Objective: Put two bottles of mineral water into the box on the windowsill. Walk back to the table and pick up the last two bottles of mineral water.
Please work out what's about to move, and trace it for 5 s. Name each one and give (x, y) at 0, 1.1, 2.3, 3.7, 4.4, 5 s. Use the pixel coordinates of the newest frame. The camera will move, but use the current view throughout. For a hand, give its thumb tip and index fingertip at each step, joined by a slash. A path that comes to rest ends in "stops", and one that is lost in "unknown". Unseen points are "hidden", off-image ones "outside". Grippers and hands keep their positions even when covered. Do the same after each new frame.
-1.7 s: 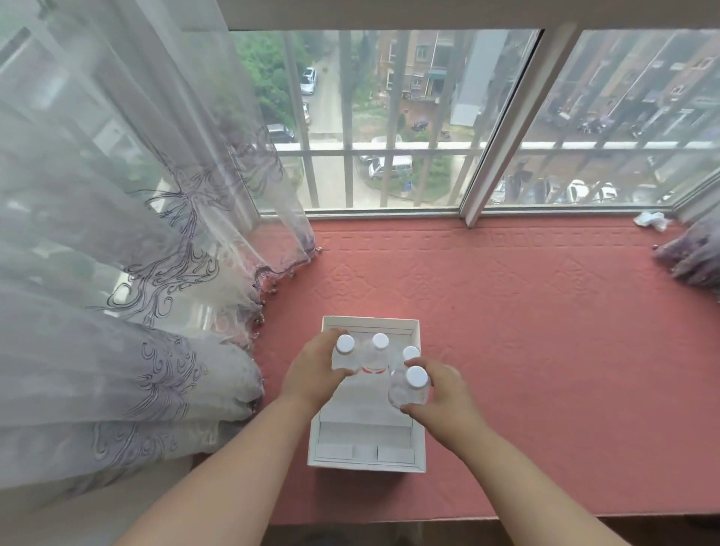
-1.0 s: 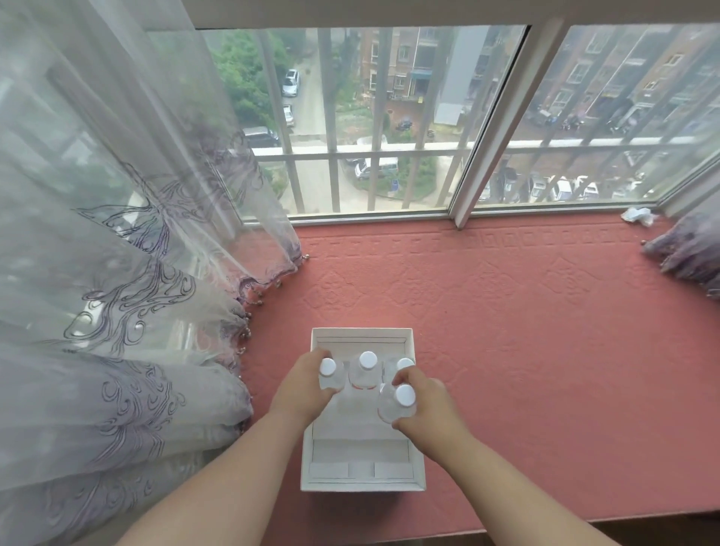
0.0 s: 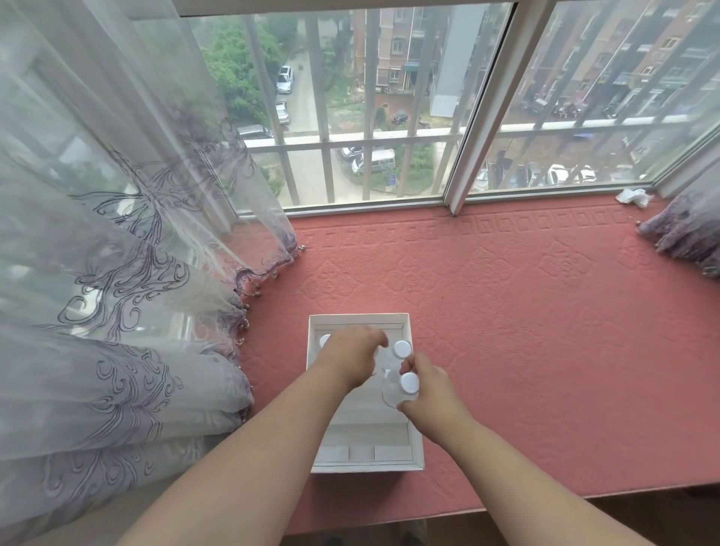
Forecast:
clear water bottle with white cap: (401, 390) (404, 387) (397, 385) outside outside hidden
left hand: (370, 355)/(386, 338) (390, 346)/(410, 340) (348, 350)/(371, 319) unknown
right hand: (405, 404)/(404, 376) (410, 398)/(409, 374) (405, 388)/(399, 365) outside unknown

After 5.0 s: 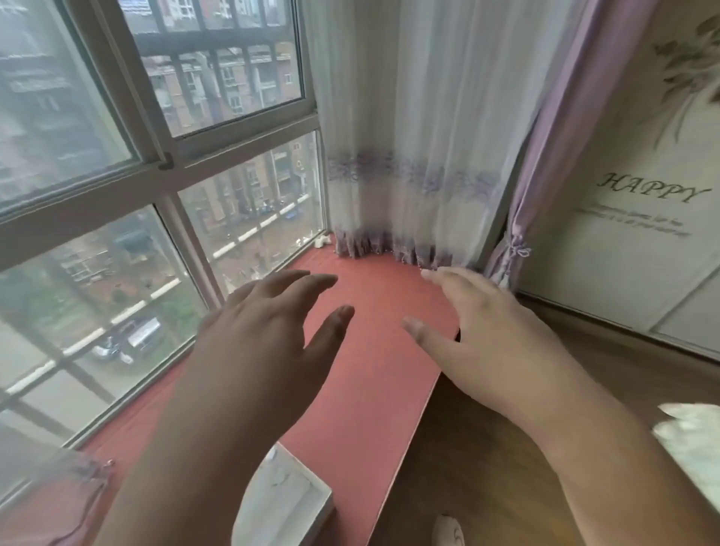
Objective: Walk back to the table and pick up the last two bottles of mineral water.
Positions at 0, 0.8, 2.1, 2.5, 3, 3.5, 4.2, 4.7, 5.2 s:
left hand: (354, 297)/(340, 269) outside (707, 188)/(694, 174) outside/(713, 154) outside outside outside outside outside
right hand: (405, 309)/(422, 260) outside outside outside outside outside outside outside outside

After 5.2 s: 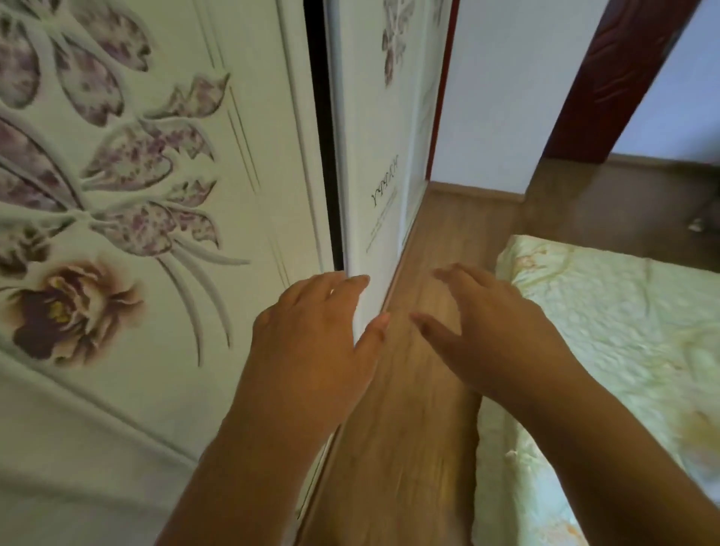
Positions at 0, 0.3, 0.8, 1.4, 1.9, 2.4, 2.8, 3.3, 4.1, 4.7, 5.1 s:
left hand: (386, 316)/(359, 264) (398, 254)/(388, 221) (458, 186)/(444, 165) (511, 138)/(498, 126) (502, 100)/(496, 93) (497, 90)/(486, 83) (521, 65)/(510, 59) (533, 55)/(523, 51) (522, 35)/(518, 33) (555, 20)/(551, 17) (593, 24)/(596, 21)
right hand: (405, 309)/(429, 262) (421, 265)/(451, 232) (472, 200)/(493, 183) (526, 149)/(541, 137) (517, 109)/(535, 101) (511, 94)/(524, 89) (531, 69)/(538, 65) (543, 61)/(554, 55) (528, 46)/(540, 39) (560, 28)/(572, 22) (599, 34)/(619, 26)

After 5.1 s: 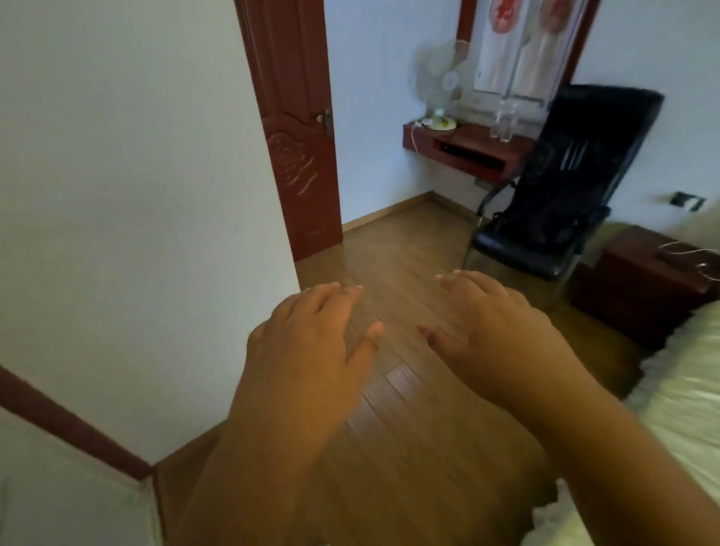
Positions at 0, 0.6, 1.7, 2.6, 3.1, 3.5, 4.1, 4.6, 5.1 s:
left hand: (384, 320)/(360, 275) (396, 215)/(402, 188) (497, 157)/(494, 142) (458, 117)/(460, 107) (473, 101)/(472, 92) (477, 91)/(473, 84) (458, 80)/(457, 75) (453, 79)/(452, 76) (467, 65)/(464, 61)
right hand: (412, 325)/(436, 266) (421, 233)/(458, 204) (508, 171)/(532, 152) (470, 125)/(489, 113) (483, 110)/(496, 100) (484, 98)/(493, 89) (466, 87)/(477, 79) (461, 85)/(470, 79) (471, 71)/(478, 65)

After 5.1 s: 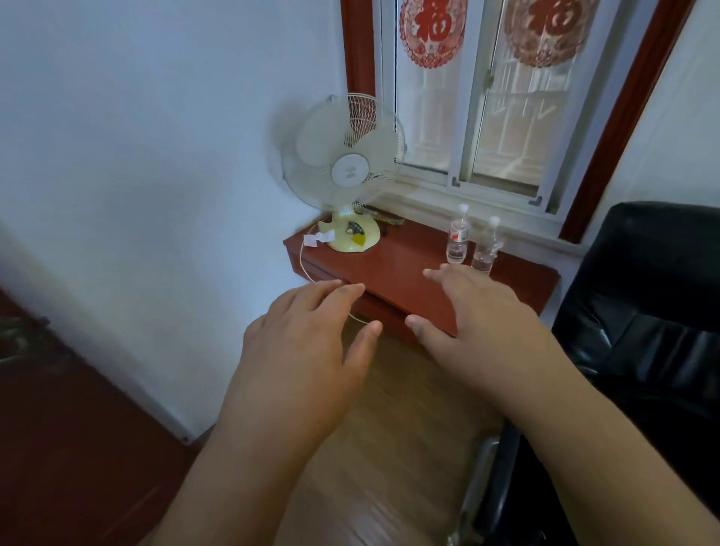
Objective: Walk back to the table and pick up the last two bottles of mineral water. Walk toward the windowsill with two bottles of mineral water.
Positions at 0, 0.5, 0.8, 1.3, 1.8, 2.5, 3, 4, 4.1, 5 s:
clear water bottle with red label and white cap: (458, 238) (458, 238) (458, 238) (458, 238) (458, 238) (461, 237) (458, 244) (447, 260) (449, 258) (488, 201)
clear water bottle with white cap: (487, 248) (487, 248) (487, 248) (487, 248) (487, 248) (482, 247) (482, 252) (476, 266) (476, 267) (516, 214)
left hand: (381, 315)/(364, 268) (407, 228)/(401, 200) (399, 180)/(402, 161) (409, 173)/(413, 160) (443, 169)/(442, 161) (462, 205)/(468, 196) (456, 217)/(462, 213) (448, 235)/(454, 227) (451, 233)/(456, 225) (491, 174)/(495, 153)
right hand: (405, 313)/(425, 258) (430, 233)/(453, 203) (420, 194)/(445, 169) (431, 185)/(452, 172) (464, 175)/(478, 167) (480, 221)/(488, 214) (477, 225)/(481, 222) (468, 243)/(482, 235) (469, 243)/(482, 236) (499, 187)/(525, 174)

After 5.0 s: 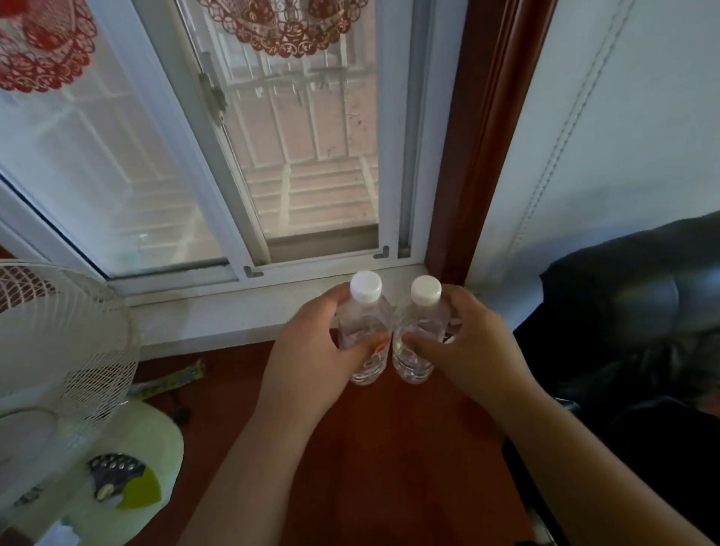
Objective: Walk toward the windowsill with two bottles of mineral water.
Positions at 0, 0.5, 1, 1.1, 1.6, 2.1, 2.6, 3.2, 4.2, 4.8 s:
clear water bottle with red label and white cap: (364, 330) (413, 343) outside outside hidden hidden hidden hidden hidden hidden
clear water bottle with white cap: (420, 331) (480, 375) outside outside hidden hidden hidden hidden hidden hidden
left hand: (387, 335)/(355, 276) (429, 369)/(416, 290) outside outside unknown
right hand: (405, 339)/(427, 288) (458, 377)/(511, 332) outside outside unknown

